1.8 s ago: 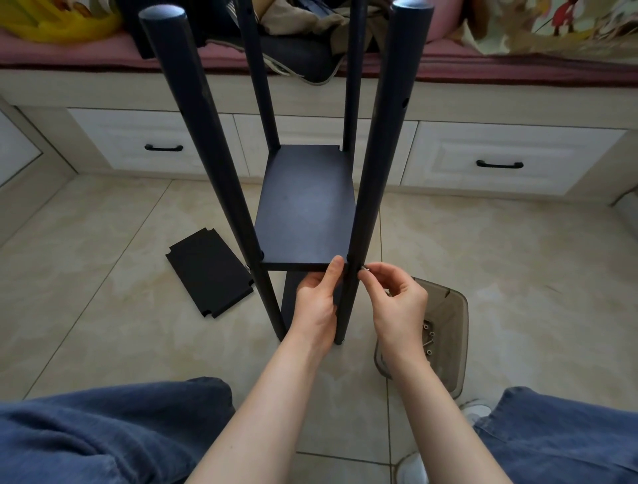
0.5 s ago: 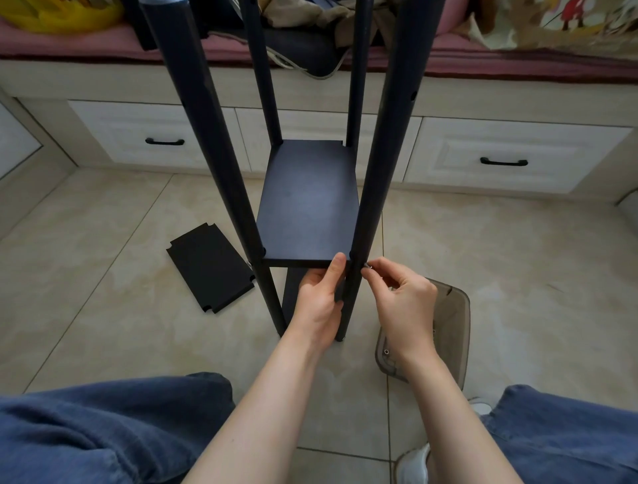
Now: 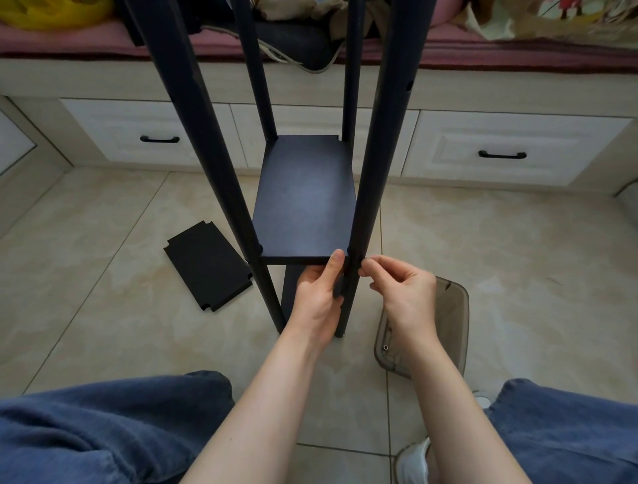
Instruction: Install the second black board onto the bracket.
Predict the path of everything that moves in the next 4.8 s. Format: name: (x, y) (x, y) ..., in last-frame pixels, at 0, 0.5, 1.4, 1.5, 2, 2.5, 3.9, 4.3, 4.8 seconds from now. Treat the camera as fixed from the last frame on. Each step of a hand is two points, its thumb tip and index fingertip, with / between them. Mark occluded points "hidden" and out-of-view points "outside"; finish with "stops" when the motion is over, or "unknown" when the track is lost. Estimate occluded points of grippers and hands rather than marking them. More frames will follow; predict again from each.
black four-post shelf rack: (305, 200) (306, 200) (305, 195) (305, 193) (297, 183) (295, 180) (299, 182) (305, 184) (299, 182)
silver bolt: (363, 261) (364, 260) (363, 256) (363, 251) (358, 233) (358, 228) (359, 234) (365, 232) hidden
left hand: (343, 251)/(352, 253) (341, 252)/(349, 254) (342, 247)/(348, 245) (346, 249)/(348, 244) (337, 233)/(342, 226) (336, 224)/(347, 220) (363, 237)/(346, 227) (367, 234)/(342, 218) (349, 232)/(318, 220)
right hand: (365, 261)/(363, 260) (363, 264)/(364, 259) (360, 258)/(359, 259) (362, 255)/(363, 251) (357, 238)/(358, 226) (360, 231)/(355, 226) (363, 231)/(361, 234) (409, 292)/(401, 296) (391, 342)/(392, 342)

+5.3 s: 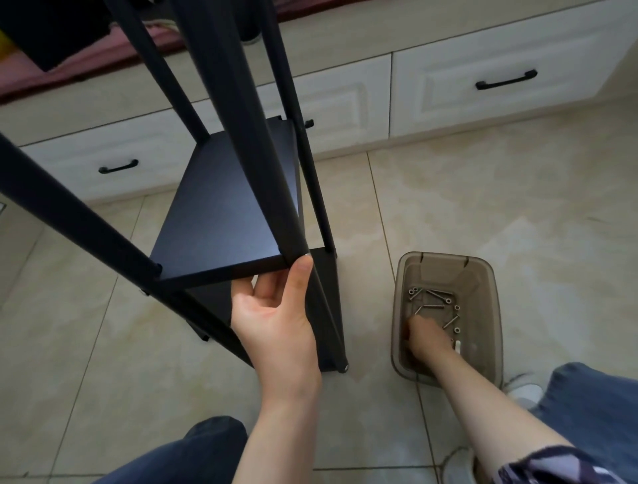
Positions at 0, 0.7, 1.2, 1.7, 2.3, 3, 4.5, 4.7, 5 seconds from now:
black four-post shelf rack: (231, 208) (215, 217) (188, 218) (149, 226) (131, 226) (60, 286) (163, 308) (166, 307) (168, 311)
silver bolt: hidden hidden hidden hidden hidden hidden (188, 360) (195, 360) (198, 370)
left hand: (301, 259)/(268, 245) (304, 272)/(269, 251) (248, 265)/(227, 261) (190, 269)/(170, 316) (171, 249)/(164, 206) (31, 296)/(51, 257) (184, 361)/(198, 367) (197, 361)/(193, 387) (197, 372)/(180, 332)
right hand: (415, 333)/(413, 329) (427, 283)/(421, 282) (300, 273)/(287, 296) (272, 269)/(263, 292) (248, 257)/(241, 278) (162, 264)/(167, 286) (232, 297)/(243, 306) (233, 301)/(243, 306) (233, 312)/(245, 316)

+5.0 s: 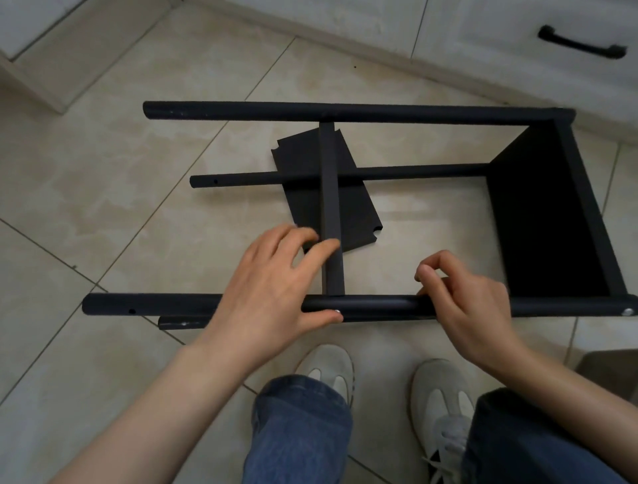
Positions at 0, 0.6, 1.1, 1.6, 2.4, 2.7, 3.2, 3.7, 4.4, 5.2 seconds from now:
black four-post shelf rack: (332, 212) (332, 219) (332, 231) (330, 235) stops
left hand: (341, 316)/(329, 246) (352, 336)/(353, 272) (350, 348)/(354, 275) (348, 355)/(350, 281) stops
right hand: (423, 270)/(424, 280) (431, 289)/(429, 300) (420, 299)/(425, 313) (367, 314)/(361, 311) (343, 326)/(341, 333) (340, 324)/(338, 332) (342, 328)/(336, 331) (340, 322)/(341, 331) (338, 326)/(332, 337) (339, 329)/(334, 336)

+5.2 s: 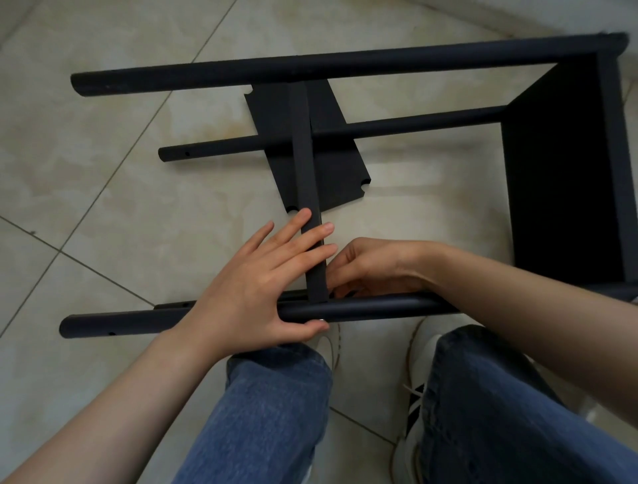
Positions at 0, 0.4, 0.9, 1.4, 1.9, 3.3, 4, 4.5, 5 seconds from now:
right hand: (321, 289)/(317, 297) (317, 288)/(319, 296) (318, 288)/(317, 296) (320, 290)/(318, 300) (321, 292)/(326, 301) (322, 291)/(329, 301) (323, 289)/(330, 300) (322, 290)/(325, 300) (323, 291)/(321, 298)

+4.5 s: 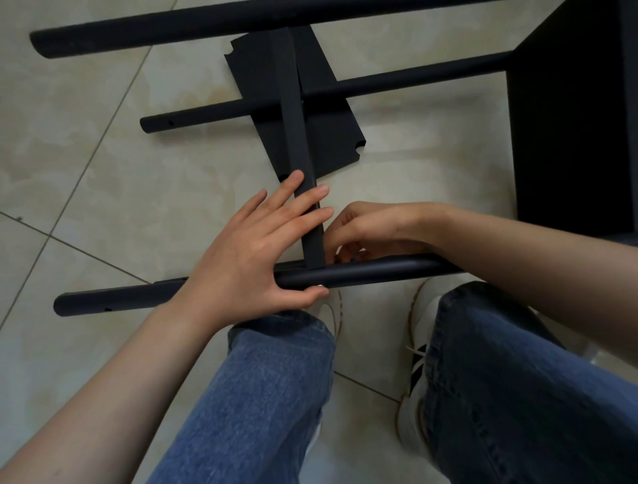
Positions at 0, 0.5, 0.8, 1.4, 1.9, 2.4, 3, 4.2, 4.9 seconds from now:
black four-post shelf rack: (298, 146) (299, 146) (299, 145) (299, 145) (298, 149) (301, 153) (302, 156) (328, 76) hidden
silver bolt: hidden hidden hidden hidden hidden (320, 280) (320, 280) (372, 184) hidden
left hand: (329, 285)/(328, 205) (329, 285)/(326, 206) (329, 285)/(328, 207) (329, 285)/(328, 207) (329, 286)/(329, 206) (318, 277)/(331, 233) (227, 296)/(239, 297) (176, 133)/(68, 76) unknown
right hand: (319, 256)/(324, 266) (321, 258)/(319, 265) (316, 259)/(319, 268) (318, 259)/(326, 269) (319, 247)/(323, 264) (341, 266)/(328, 257) (341, 267)/(325, 250) (452, 191)/(416, 169) outside

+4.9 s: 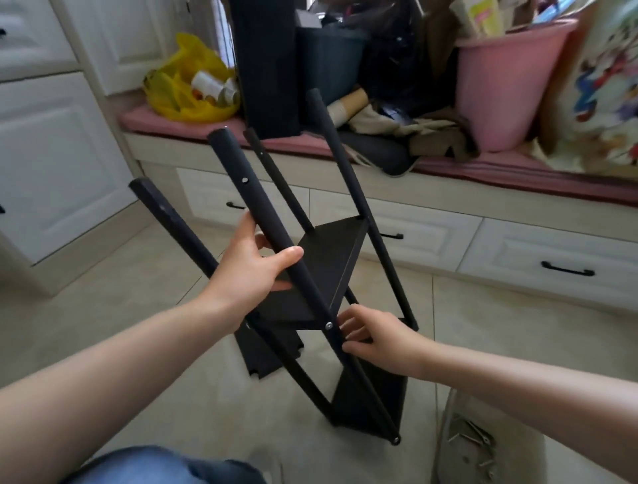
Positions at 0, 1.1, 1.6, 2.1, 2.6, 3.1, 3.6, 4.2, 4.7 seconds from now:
black four-post shelf rack: (314, 274) (374, 289) (417, 285) (418, 285) (410, 286) (439, 289) (412, 288) (409, 291) (408, 295)
left hand: (299, 244)/(278, 207) (305, 267)/(303, 222) (322, 224)/(313, 170) (316, 219)/(305, 178) (326, 237)/(314, 197) (441, 376)/(465, 314) (438, 377)/(446, 315) (451, 372)/(440, 322) (456, 378)/(436, 331)
right hand: (343, 344)/(333, 324) (478, 245)/(484, 239) (529, 286)/(542, 271) (508, 302)/(514, 282) (484, 308)/(495, 282) (482, 315)/(502, 294) (479, 308)/(488, 284) (475, 306)/(480, 280) (497, 364)/(499, 353)

